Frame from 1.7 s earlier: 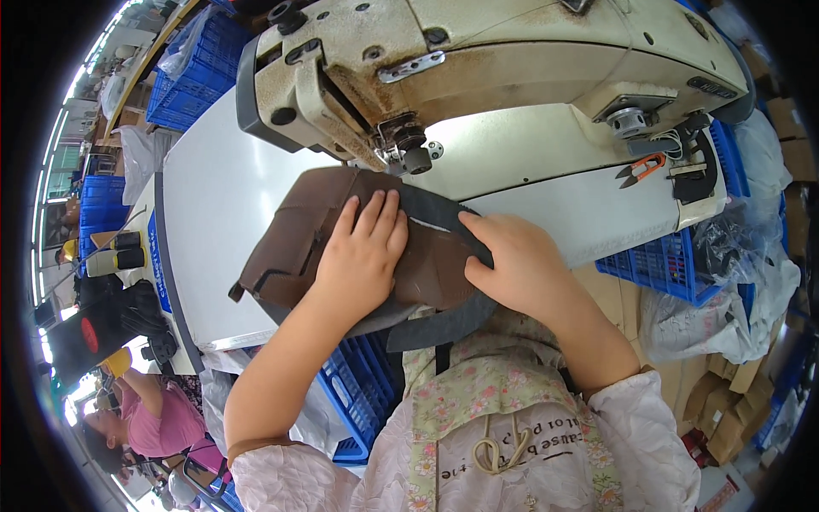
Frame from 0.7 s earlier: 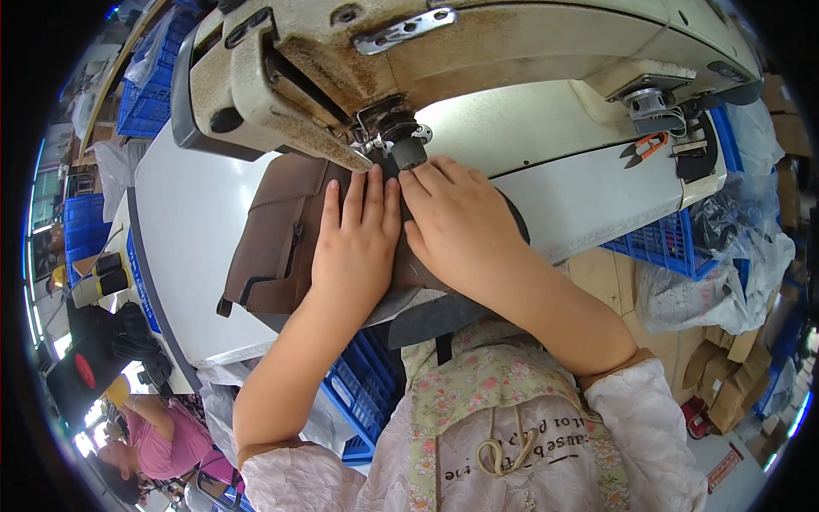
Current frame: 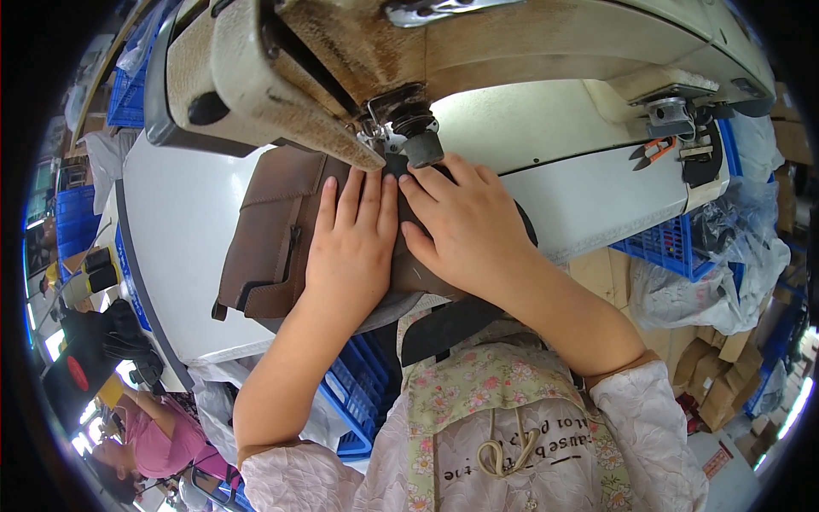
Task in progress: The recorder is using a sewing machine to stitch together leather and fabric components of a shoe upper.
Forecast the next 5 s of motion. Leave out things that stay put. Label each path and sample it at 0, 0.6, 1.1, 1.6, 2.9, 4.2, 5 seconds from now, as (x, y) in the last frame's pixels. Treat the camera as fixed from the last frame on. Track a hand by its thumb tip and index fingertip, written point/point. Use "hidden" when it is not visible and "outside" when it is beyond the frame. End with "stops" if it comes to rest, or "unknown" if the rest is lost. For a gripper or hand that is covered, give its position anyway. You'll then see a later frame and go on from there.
brown leather shoe upper: (305, 233) (301, 233) (303, 228) (299, 224) (297, 221) (302, 221) (295, 215)
black curved fabric strip: (527, 230) (529, 229) (470, 303) (477, 286) (478, 280) (475, 278) (479, 272)
left hand: (385, 228)/(385, 178) (374, 233)/(390, 178) (379, 219)/(388, 169) (377, 208)/(384, 161) (377, 203)/(385, 154) (372, 206)/(383, 161) (378, 211)/(384, 165)
right hand: (412, 225)/(412, 187) (411, 228)/(413, 189) (407, 214)/(414, 185) (408, 200)/(420, 183) (410, 195)/(413, 172) (406, 198)/(417, 176) (412, 200)/(423, 172)

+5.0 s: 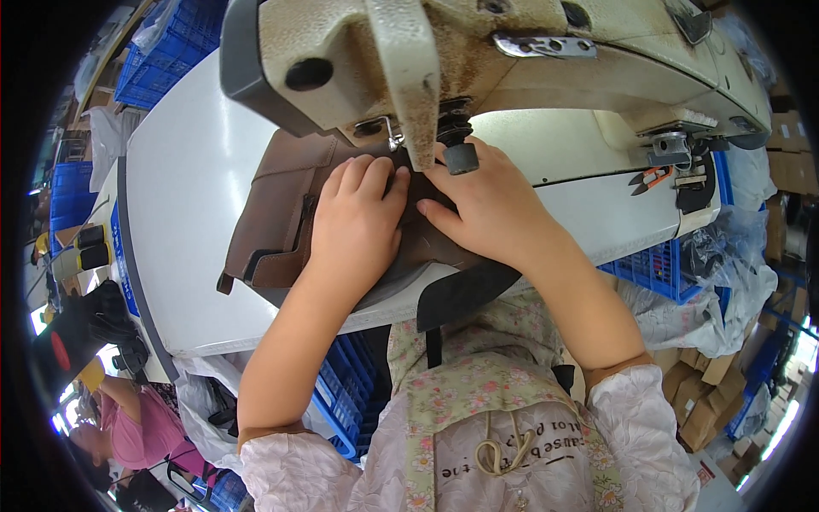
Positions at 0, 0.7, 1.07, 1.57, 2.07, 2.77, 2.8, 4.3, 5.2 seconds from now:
brown leather shoe upper: (307, 211) (302, 197) (301, 191) (281, 170) (272, 151) (305, 161) (305, 161) (325, 158) (320, 154)
black curved fabric strip: (484, 282) (493, 259) (489, 263) (451, 264) (442, 263) (436, 253) (435, 254) (431, 240) (429, 239)
left hand: (389, 216)/(400, 172) (385, 208)/(392, 173) (369, 213)/(398, 168) (357, 188)/(390, 159) (360, 176)/(377, 156) (383, 233)/(406, 188) (385, 236)/(409, 188) (376, 236)/(415, 208) (396, 231)/(420, 201)
right hand: (425, 208)/(436, 182) (439, 203)/(455, 180) (437, 203)/(453, 178) (418, 203)/(437, 185) (427, 206)/(432, 170) (431, 223)/(431, 173) (437, 223)/(432, 175) (459, 250)/(449, 236) (457, 252)/(448, 240)

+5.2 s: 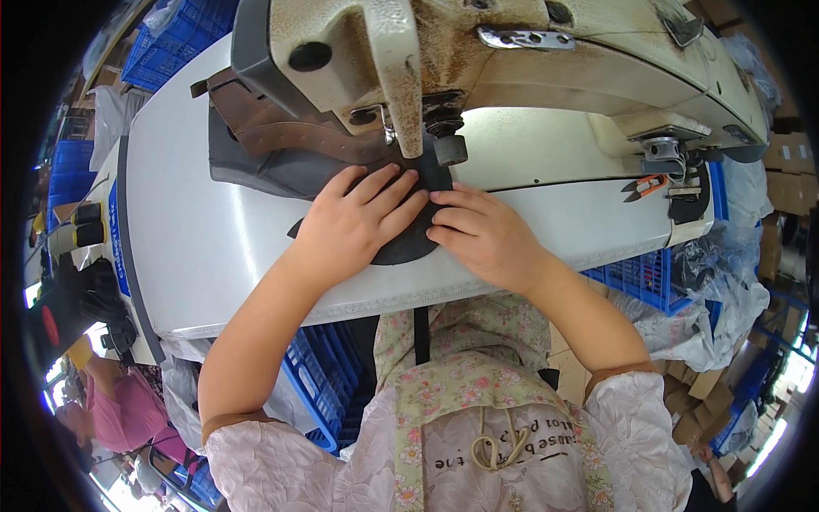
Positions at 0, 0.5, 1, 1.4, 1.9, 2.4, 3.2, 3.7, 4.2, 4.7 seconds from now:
brown leather shoe upper: (320, 143) (318, 147) (318, 147) (320, 147) (321, 146) (323, 141) (318, 139) (318, 135) (288, 121) (285, 128)
black curved fabric strip: (420, 233) (424, 228) (421, 222) (419, 223) (419, 221) (415, 220) (396, 212) (387, 199) (378, 192) (377, 187)
left hand: (388, 223)/(413, 195) (383, 220)/(412, 189) (378, 224)/(407, 195) (373, 237)/(404, 214) (378, 232)/(404, 213) (377, 226)/(396, 213) (355, 213)/(385, 197) (353, 202)/(379, 181) (339, 187)/(374, 162) (339, 191)/(365, 173)
right hand: (447, 247)/(439, 235) (448, 247)/(438, 236) (443, 250)/(432, 236) (438, 250)/(431, 238) (437, 251)/(430, 239) (432, 251)/(423, 240) (418, 234)/(410, 221) (410, 224)/(402, 210) (413, 207)/(405, 191) (395, 228)/(387, 208)

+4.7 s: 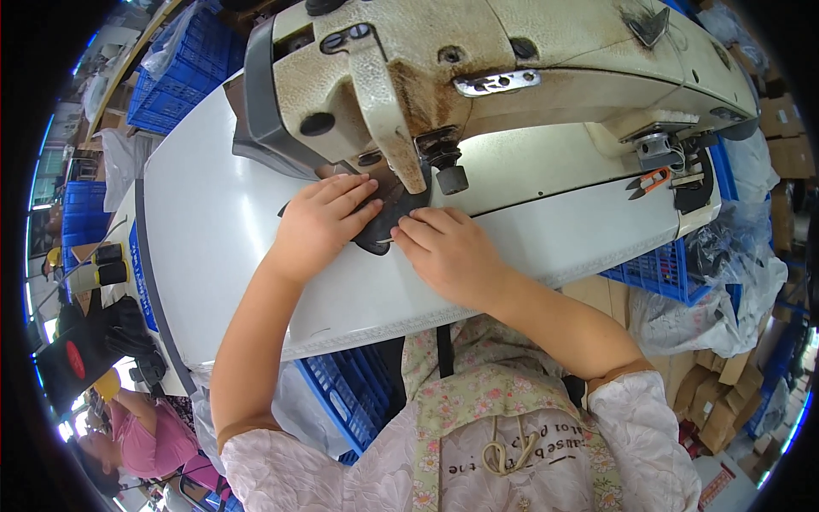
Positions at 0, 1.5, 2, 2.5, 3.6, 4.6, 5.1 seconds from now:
brown leather shoe upper: (297, 166) (282, 168) (274, 173) (274, 183) (286, 167) (263, 192) (254, 178)
black curved fabric strip: (390, 215) (394, 205) (400, 204) (404, 202) (407, 191) (378, 228) (363, 223)
left hand: (355, 222)/(378, 202) (369, 209)/(381, 185) (378, 206)/(385, 185) (384, 197)/(386, 179) (374, 213)/(392, 185) (326, 232)/(344, 194) (278, 216)/(273, 203)
right hand: (412, 252)/(402, 234) (421, 225)/(415, 212) (428, 217)/(425, 204) (431, 208)/(428, 197) (439, 213)/(424, 189) (417, 241)/(411, 213) (403, 244)/(396, 215)

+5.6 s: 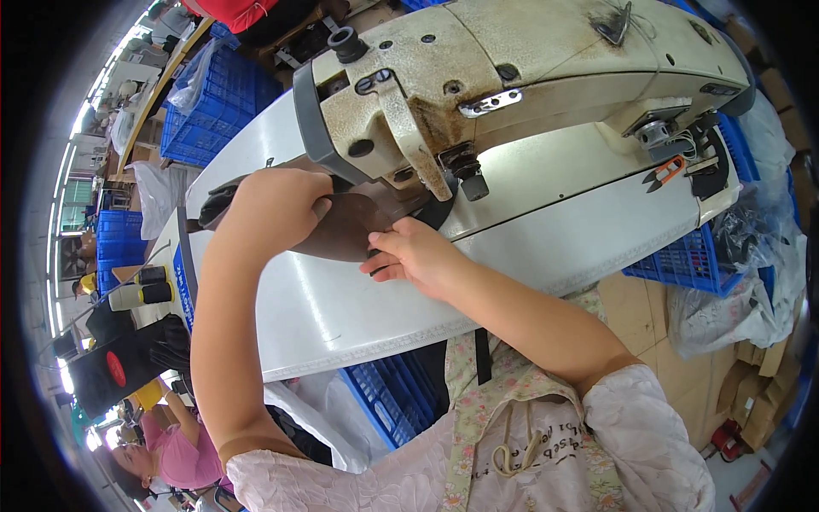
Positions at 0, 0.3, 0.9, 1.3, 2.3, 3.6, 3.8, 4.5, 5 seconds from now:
brown leather shoe upper: (339, 220) (297, 218) (311, 231) (326, 243) (328, 244) (322, 238) (319, 235) (309, 226) (318, 235)
black curved fabric strip: (433, 214) (437, 214) (429, 245) (447, 248) (447, 246) (442, 230) (438, 227) (426, 231) (430, 235)
left hand: (324, 200)/(314, 197) (356, 257)/(379, 219) (368, 268)/(393, 234) (384, 284)/(401, 256) (385, 282)/(404, 252) (383, 275)/(398, 252) (382, 272)/(398, 250) (381, 261)/(391, 245) (391, 261)/(399, 248)
right hand: (366, 235)/(366, 237) (376, 235)/(373, 241) (462, 248)/(453, 219) (470, 259)/(456, 215) (469, 266)/(454, 215) (448, 275)/(442, 253) (448, 272)/(441, 251) (442, 262)/(433, 240) (447, 256)/(436, 233)

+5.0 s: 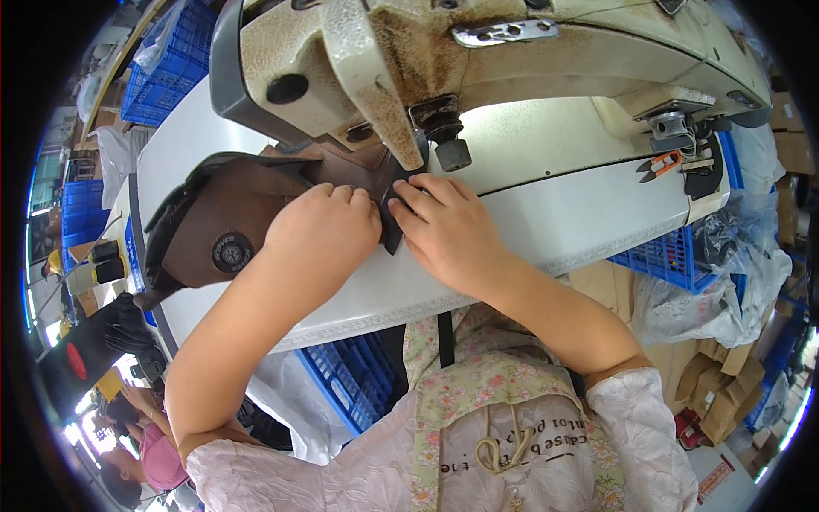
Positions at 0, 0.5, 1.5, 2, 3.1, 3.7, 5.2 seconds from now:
brown leather shoe upper: (262, 205) (276, 222) (283, 233) (289, 241) (306, 252) (309, 248) (324, 222)
black curved fabric strip: (390, 205) (407, 197) (404, 194) (403, 189) (411, 190) (413, 188) (417, 166)
left hand: (344, 234)/(354, 220) (377, 231)/(377, 212) (332, 281)/(353, 220) (350, 273)/(360, 228) (377, 268)/(380, 226) (381, 269)/(389, 223) (411, 220)/(407, 181)
right hand: (409, 230)/(398, 204) (422, 238)/(412, 206) (421, 245)/(415, 216) (418, 243)/(410, 215) (437, 227)/(421, 197) (434, 226)/(422, 195) (443, 174)/(422, 157)

